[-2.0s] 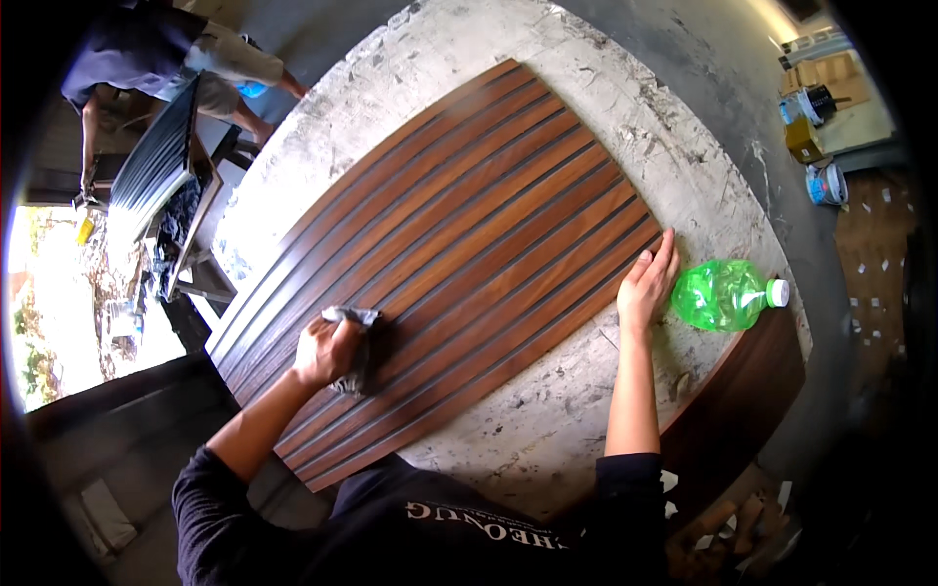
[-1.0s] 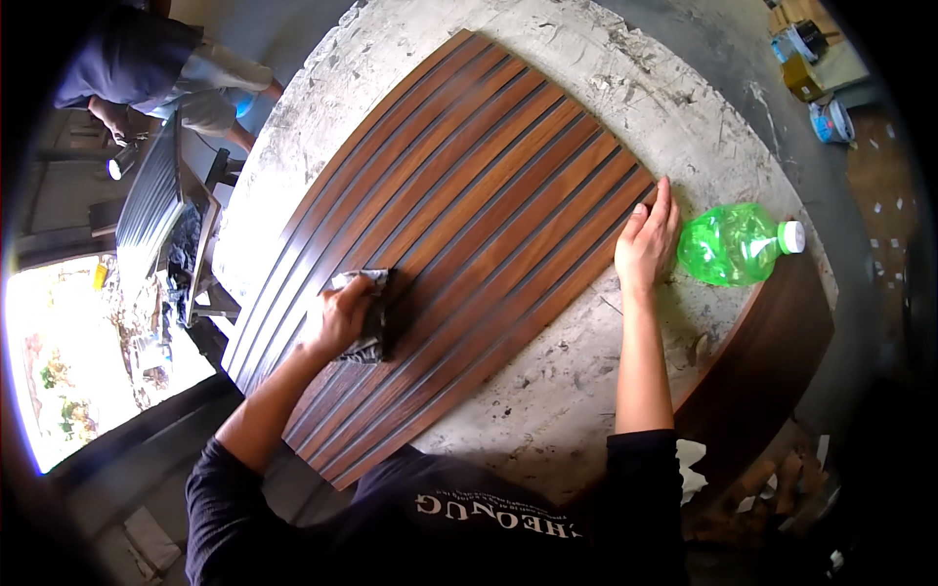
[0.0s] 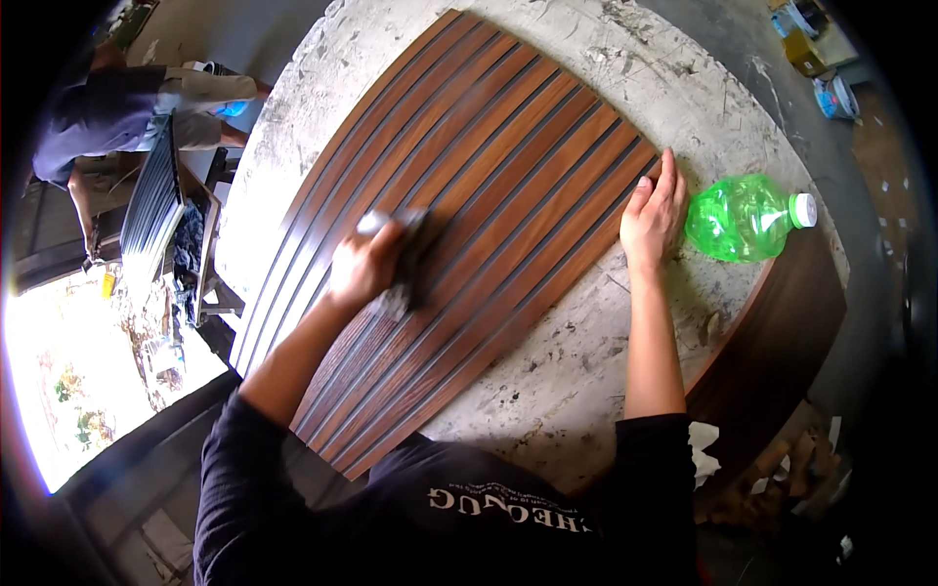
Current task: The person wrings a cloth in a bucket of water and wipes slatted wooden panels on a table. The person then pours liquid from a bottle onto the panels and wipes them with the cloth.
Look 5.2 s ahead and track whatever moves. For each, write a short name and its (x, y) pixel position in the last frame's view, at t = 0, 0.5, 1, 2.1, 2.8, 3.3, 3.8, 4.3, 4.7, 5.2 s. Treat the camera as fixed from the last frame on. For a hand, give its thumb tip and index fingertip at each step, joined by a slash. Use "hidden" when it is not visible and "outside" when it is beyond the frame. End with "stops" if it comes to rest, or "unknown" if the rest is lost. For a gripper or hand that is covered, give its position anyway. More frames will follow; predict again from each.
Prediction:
gray cloth rag: (397, 261) (407, 240) (412, 236) (389, 263) (314, 399) (394, 294) (390, 289) (403, 294) (384, 246) (384, 175)
green plastic bottle with white cap: (744, 218) (744, 218) (744, 218) (744, 218) (744, 218) (676, 258) (459, 317) (453, 294) (450, 208) (610, 179)
left hand: (400, 236)/(404, 225) (406, 224)/(411, 215) (418, 219)/(421, 208) (404, 247)/(400, 233) (306, 380)/(303, 385) (359, 248)/(380, 255) (374, 256)/(387, 239) (391, 259)/(396, 246) (381, 217)/(380, 201) (399, 200)/(390, 193)
right hand: (646, 177)/(668, 149) (648, 178)/(671, 149) (647, 179)/(670, 150) (650, 183)/(672, 153) (725, 249)/(798, 296) (680, 261)/(715, 242) (501, 320)/(491, 269) (508, 295)/(492, 244) (480, 221)/(498, 163) (600, 195)/(641, 179)

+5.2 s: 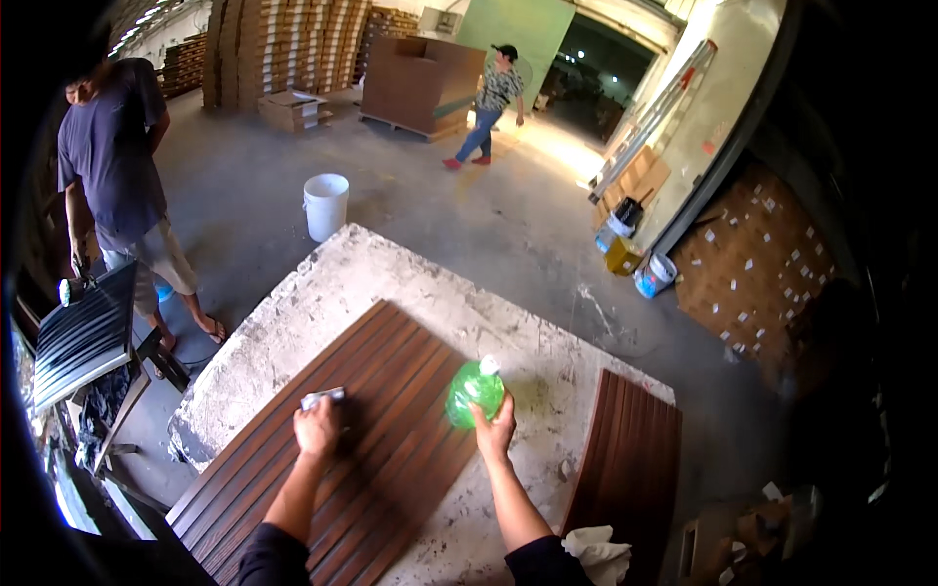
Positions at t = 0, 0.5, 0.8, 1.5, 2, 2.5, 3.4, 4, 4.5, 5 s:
gray cloth rag: (325, 401) (333, 402) (341, 448) (368, 365) (383, 366) (383, 387) (311, 488) (408, 478) (375, 403) (324, 370)
left hand: (335, 422)/(329, 416) (337, 411)/(333, 403) (340, 444)/(340, 440) (370, 356)/(365, 348) (388, 360)/(383, 346) (383, 376)/(379, 368) (302, 479)/(297, 465) (398, 463)/(397, 451) (375, 402)/(373, 388) (341, 380)/(334, 370)
right hand: (471, 407)/(493, 393) (467, 401)/(497, 397) (465, 408)/(500, 401) (453, 404)/(486, 397) (452, 401)/(487, 394) (451, 401)/(484, 394) (458, 406)/(493, 398) (472, 408)/(505, 401) (465, 409)/(499, 399) (464, 410)/(497, 403)

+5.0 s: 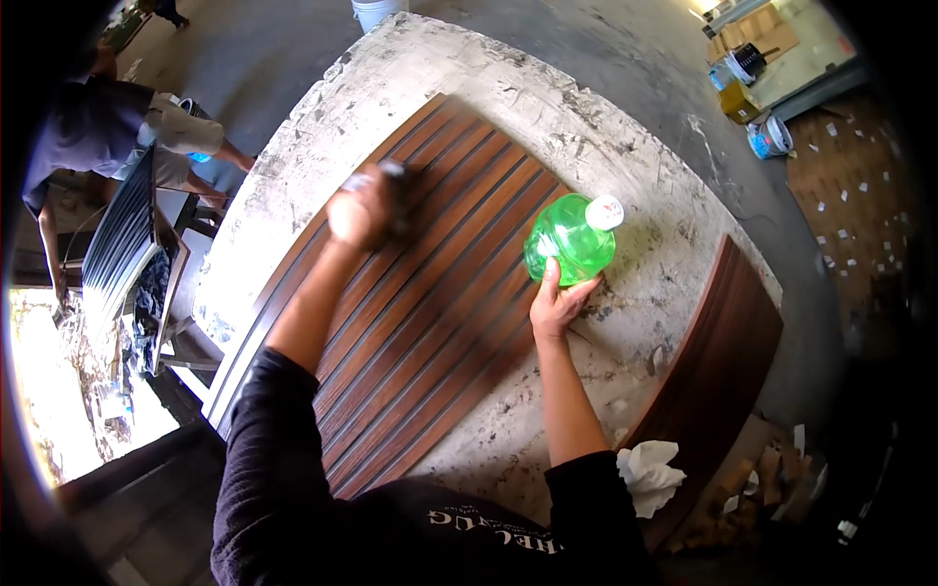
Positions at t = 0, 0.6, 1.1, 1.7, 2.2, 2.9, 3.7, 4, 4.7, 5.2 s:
gray cloth rag: (385, 198) (402, 287) (389, 202) (339, 320) (277, 349) (239, 385) (258, 360) (360, 371) (333, 403) (352, 401)
green plastic bottle with white cap: (572, 240) (590, 253) (606, 246) (567, 240) (431, 289) (388, 281) (425, 346) (416, 337) (481, 320) (521, 301)
left hand: (408, 209)/(399, 196) (399, 282)/(400, 271) (379, 194)/(375, 189) (337, 330)/(332, 328) (274, 349)/(270, 347) (245, 379)/(242, 380) (271, 367)/(268, 362) (361, 376)/(358, 364) (339, 405)/(337, 395) (355, 405)/(351, 389)
right hand: (565, 267)/(609, 264) (565, 274)/(613, 270) (580, 265)/(624, 265) (559, 247)/(601, 225) (427, 306)/(456, 261) (405, 286)/(373, 269) (451, 358)/(407, 335) (442, 344)/(402, 322) (473, 335)/(488, 304) (510, 318)/(541, 289)

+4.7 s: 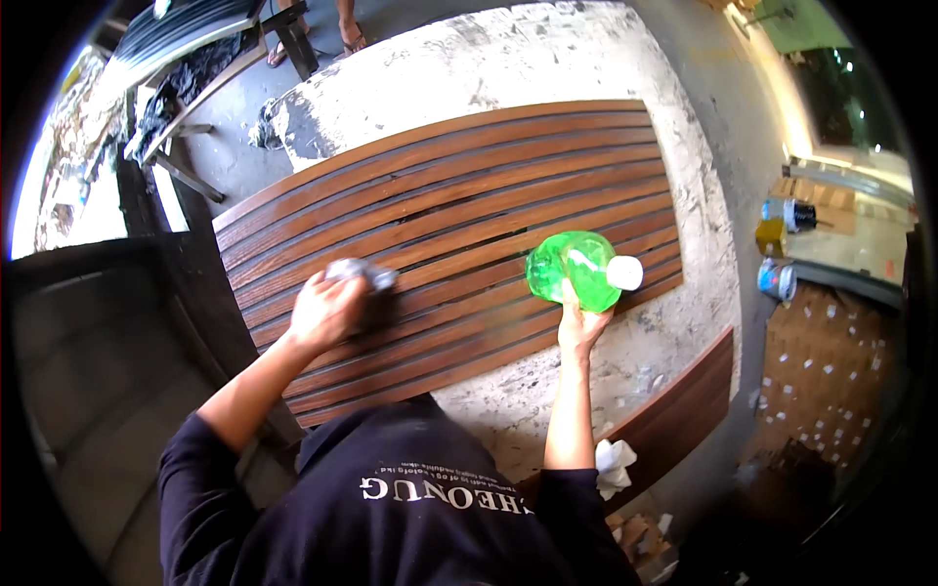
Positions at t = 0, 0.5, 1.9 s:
gray cloth rag: (366, 286) (387, 291) (339, 372)
green plastic bottle with white cap: (577, 271) (615, 273) (625, 279)
left hand: (372, 290)/(376, 278) (388, 297)/(394, 277) (349, 363)/(356, 353)
right hand: (563, 280)/(591, 261) (603, 282)/(632, 273) (615, 287)/(639, 280)

